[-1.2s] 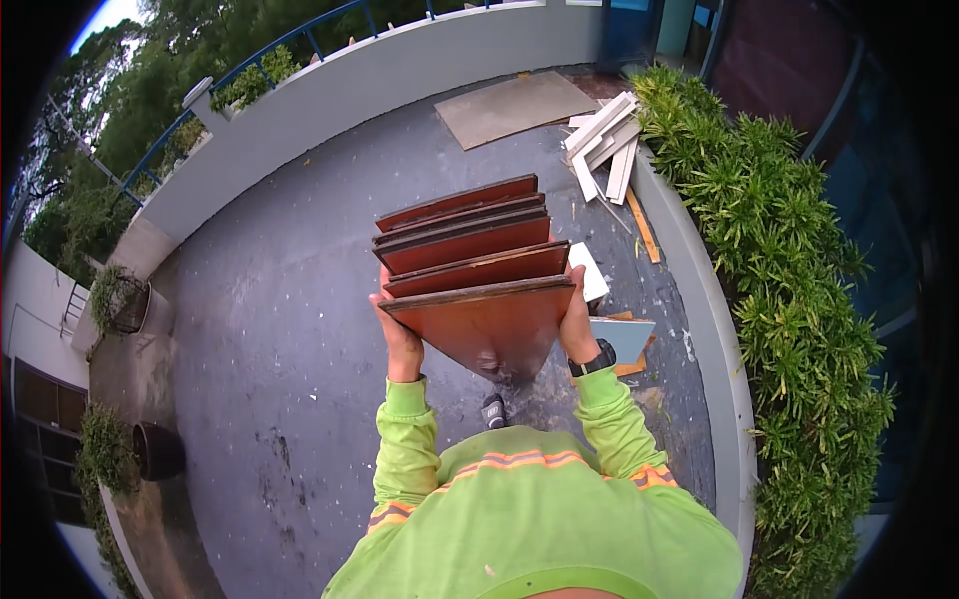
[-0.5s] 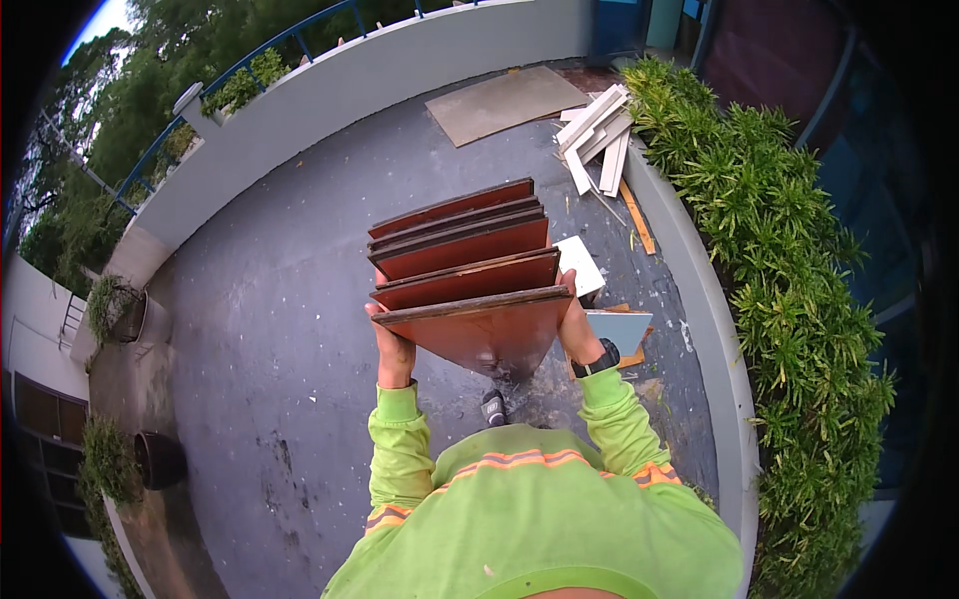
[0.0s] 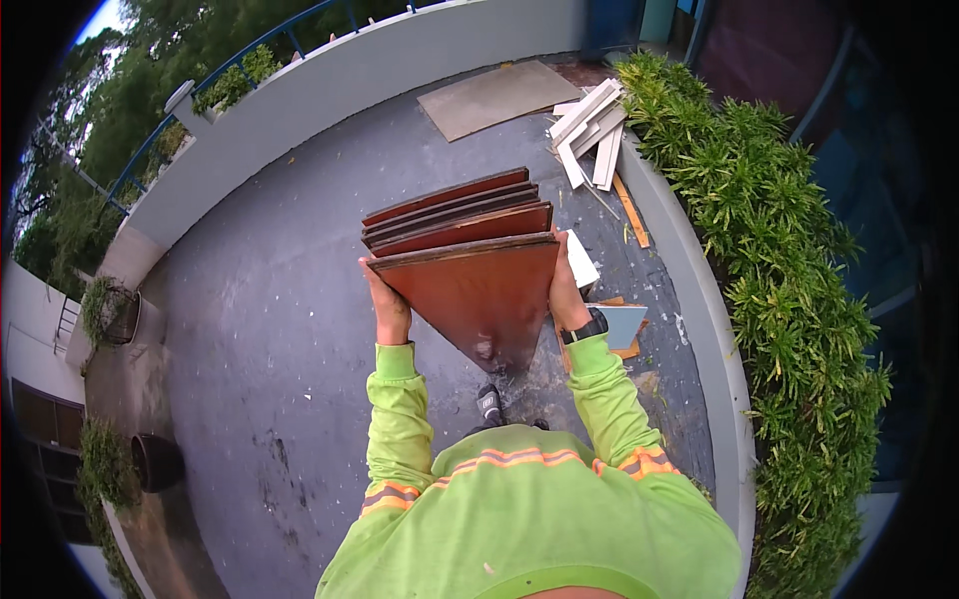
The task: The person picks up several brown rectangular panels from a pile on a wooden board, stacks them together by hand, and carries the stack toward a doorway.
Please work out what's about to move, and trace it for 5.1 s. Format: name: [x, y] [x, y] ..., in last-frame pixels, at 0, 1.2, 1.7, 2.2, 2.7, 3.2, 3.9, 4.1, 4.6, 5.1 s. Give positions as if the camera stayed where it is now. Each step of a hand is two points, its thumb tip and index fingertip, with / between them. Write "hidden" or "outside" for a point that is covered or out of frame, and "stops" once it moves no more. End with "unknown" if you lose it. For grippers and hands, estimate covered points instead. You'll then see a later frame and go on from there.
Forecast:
stack of brown rectangular panels: [466, 267] [389, 303] [379, 282] [602, 338] [681, 390] [671, 385] [518, 264] [466, 191] [360, 129] [319, 128]
left hand: [355, 264]/[382, 233] [317, 348]/[328, 304] [292, 293]/[326, 253] [528, 367]/[528, 298] [656, 428]/[666, 360] [647, 418]/[653, 346] [461, 304]/[436, 237] [411, 220]/[393, 184] [328, 162]/[311, 146] [301, 157]/[291, 155]
right hand: [568, 231]/[535, 209] [433, 340]/[471, 271] [381, 323]/[440, 268] [653, 380]/[666, 338] [743, 425]/[742, 386] [739, 430]/[739, 392] [597, 305]/[599, 264] [538, 209]/[551, 187] [411, 118]/[421, 106] [346, 111]/[349, 103]

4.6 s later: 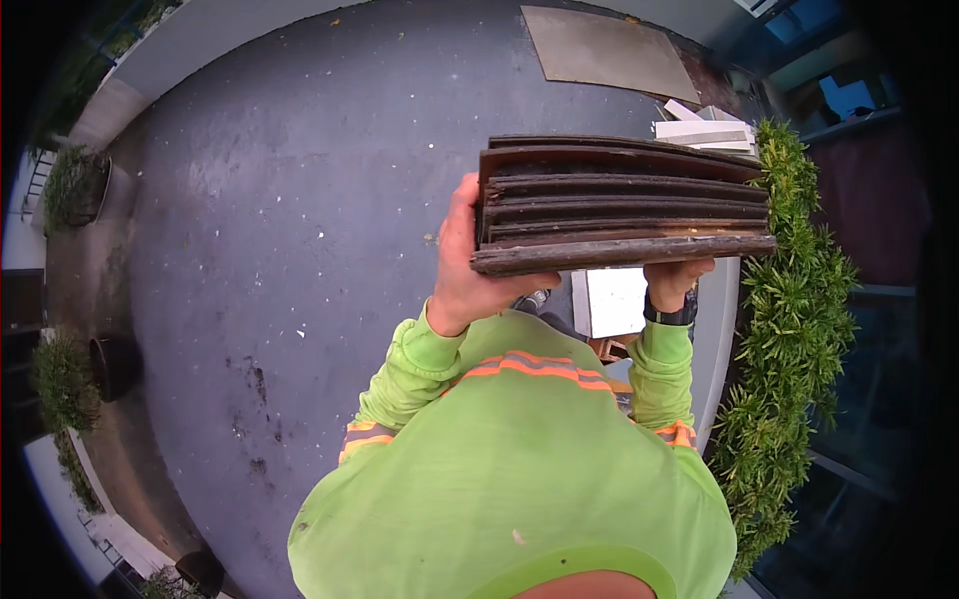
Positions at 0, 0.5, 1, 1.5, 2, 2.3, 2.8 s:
stack of brown rectangular panels: [617, 210] [499, 98] [552, 30] [439, 62] [398, 89] [392, 132] [409, 198]
left hand: [560, 281]/[508, 181] [455, 160]/[415, 123] [542, 47]/[452, 17] [389, 108]/[354, 88] [415, 182]/[388, 162] [438, 216]/[425, 211] [416, 248]/[414, 221]
right hand: [701, 268]/[690, 201] [577, 111]/[557, 67] [614, 47]/[566, 17] [518, 80]/[498, 43] [514, 127]/[502, 90] [500, 186]/[494, 147] [483, 223]/[486, 188]

